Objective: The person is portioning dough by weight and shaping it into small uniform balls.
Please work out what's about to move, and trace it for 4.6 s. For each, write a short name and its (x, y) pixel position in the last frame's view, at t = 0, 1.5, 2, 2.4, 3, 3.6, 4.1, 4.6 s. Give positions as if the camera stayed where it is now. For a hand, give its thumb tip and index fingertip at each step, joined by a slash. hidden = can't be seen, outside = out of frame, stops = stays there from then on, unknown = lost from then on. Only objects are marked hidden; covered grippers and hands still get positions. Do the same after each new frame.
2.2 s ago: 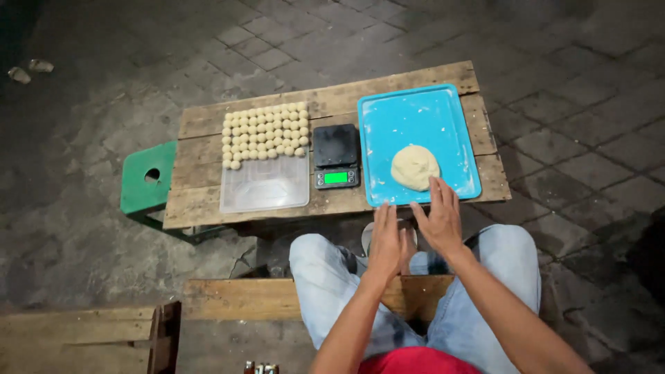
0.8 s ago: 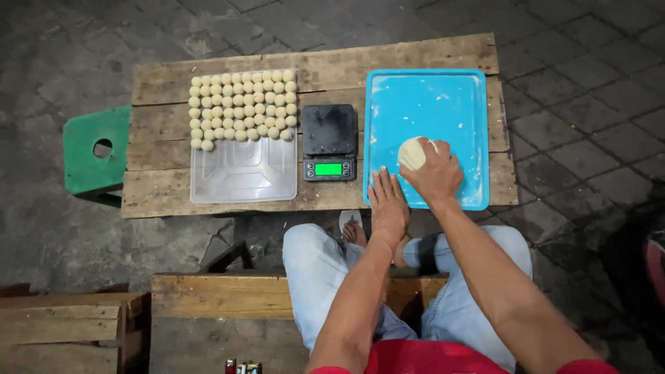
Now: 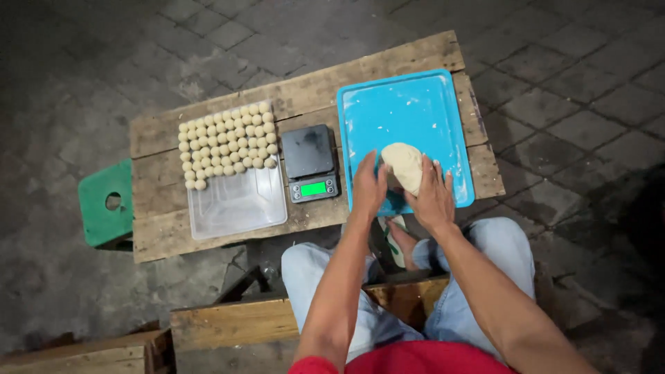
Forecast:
small dough piece: hidden hidden (385, 207) (380, 234) (314, 170) (305, 157) stops
left hand: (386, 169)/(377, 155) (393, 190)/(394, 184) (378, 222)/(379, 204) (379, 246)/(374, 223) (315, 170)/(311, 167) (322, 173)/(315, 165) (395, 215)/(398, 214) (395, 212)/(397, 212)
right hand: (403, 192)/(425, 157) (396, 171)/(388, 157) (378, 225)/(385, 202) (383, 240)/(378, 222) (410, 196)/(409, 182) (438, 204)/(439, 195) (416, 198)/(426, 187) (423, 200)/(428, 192)

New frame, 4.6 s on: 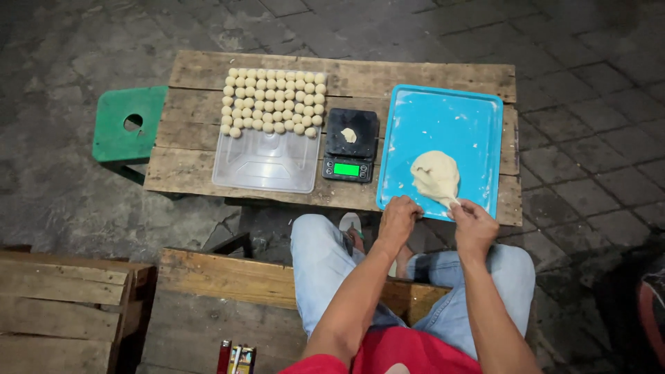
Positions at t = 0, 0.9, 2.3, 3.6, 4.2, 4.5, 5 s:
small dough piece: (349, 135) (349, 135) (349, 135) (351, 138) (413, 253) (418, 266) (436, 248)
left hand: (418, 211)/(420, 212) (398, 189)/(395, 186) (402, 251)/(402, 248) (351, 142)/(345, 134) (413, 259)/(412, 246) (415, 272)/(415, 259) (438, 270)/(430, 243)
right hand: (451, 206)/(458, 200) (452, 217)/(456, 202) (421, 251)/(417, 248) (445, 230)/(437, 223) (418, 264)/(420, 247) (425, 270)/(421, 262) (447, 253)/(445, 244)

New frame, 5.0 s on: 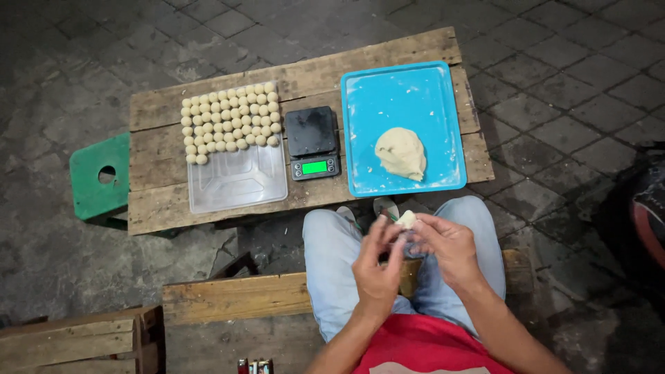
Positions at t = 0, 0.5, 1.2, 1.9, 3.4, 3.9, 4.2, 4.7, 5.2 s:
small dough piece: (406, 220) (401, 225) (398, 234) (397, 243) hidden hidden hidden hidden hidden
left hand: (403, 241)/(388, 218) (402, 232)/(392, 222) (395, 240)/(401, 232) (380, 229)/(405, 213) (344, 224)/(368, 196) (356, 241)/(378, 199) (331, 214)/(359, 184) (344, 233)/(339, 198) (333, 207)/(356, 182)
right hand: (415, 223)/(414, 214) (415, 230)/(414, 221) (404, 239)/(400, 225) (396, 245)/(386, 209) (363, 273)/(348, 229) (344, 280)/(325, 240) (340, 286)/(319, 248) (346, 246)/(328, 213) (347, 242)/(330, 207)

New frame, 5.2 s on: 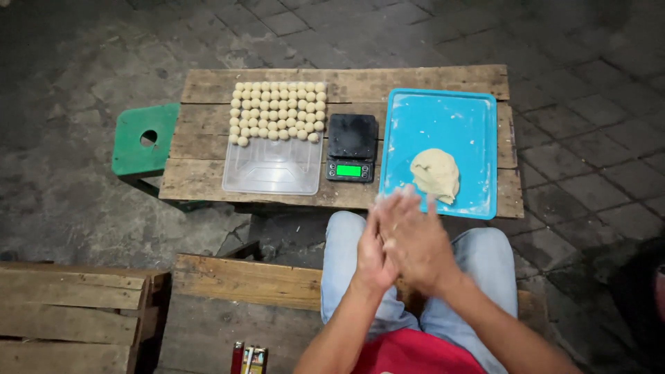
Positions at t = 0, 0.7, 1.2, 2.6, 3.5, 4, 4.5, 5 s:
small dough piece: hidden (386, 242) (288, 180) (254, 138) stops
left hand: (373, 209)/(399, 190) (374, 207)/(391, 214) (303, 179)/(293, 174) (426, 213)/(424, 192) (428, 220)/(448, 203) (436, 213)/(446, 205) stops
right hand: (385, 243)/(377, 205) (446, 205)/(452, 167) (473, 202)/(485, 183) (443, 195)/(466, 181) (451, 196)/(460, 186) (450, 187)/(463, 194) (449, 195)/(456, 195) (451, 200)/(460, 193)

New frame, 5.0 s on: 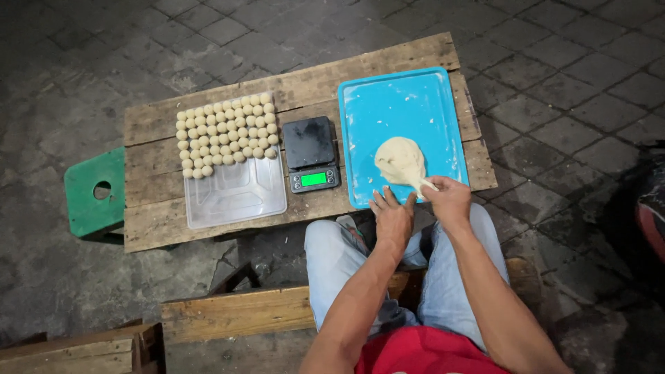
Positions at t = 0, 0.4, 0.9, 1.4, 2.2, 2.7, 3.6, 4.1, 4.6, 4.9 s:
small dough piece: (428, 186) (430, 182) (399, 189) (381, 193) (374, 202) (382, 208) (380, 199) (376, 191) (308, 141) (309, 141)
left hand: (409, 203)/(415, 195) (406, 205)/(412, 195) (405, 199)/(394, 183) (387, 198)/(381, 187) (380, 202)/(379, 198) (391, 208)/(386, 198) (375, 203)/(376, 200) (375, 190)/(369, 186) (308, 140)/(304, 139) (308, 139)/(304, 140)
right hand: (419, 189)/(427, 179) (429, 185)/(435, 177) (424, 188)/(410, 183) (400, 204)/(391, 191) (403, 220)/(413, 181) (394, 222)/(396, 198) (393, 214)/(384, 196) (400, 192)/(399, 188) (457, 186)/(459, 187) (458, 193)/(457, 194)

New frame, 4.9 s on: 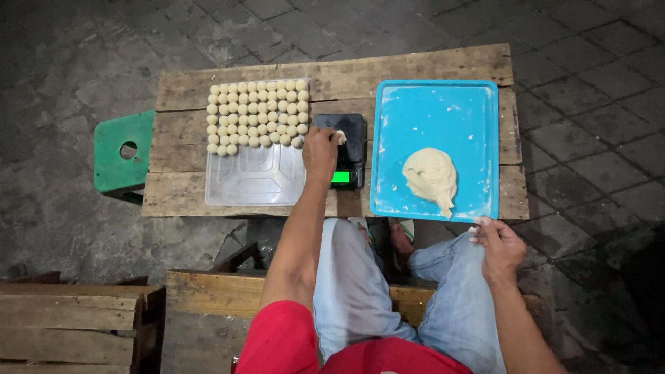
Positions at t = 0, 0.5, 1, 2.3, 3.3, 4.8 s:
left hand: (338, 135)/(334, 135) (393, 208)/(393, 200) (414, 217)/(411, 213) (408, 210)/(407, 206) (362, 170)/(362, 168) (417, 254)/(416, 264)
right hand: (486, 219)/(484, 219) (472, 221)/(475, 220) (471, 223)/(476, 224) (435, 213)/(443, 208) (451, 212)/(436, 215) (449, 234)/(436, 240)

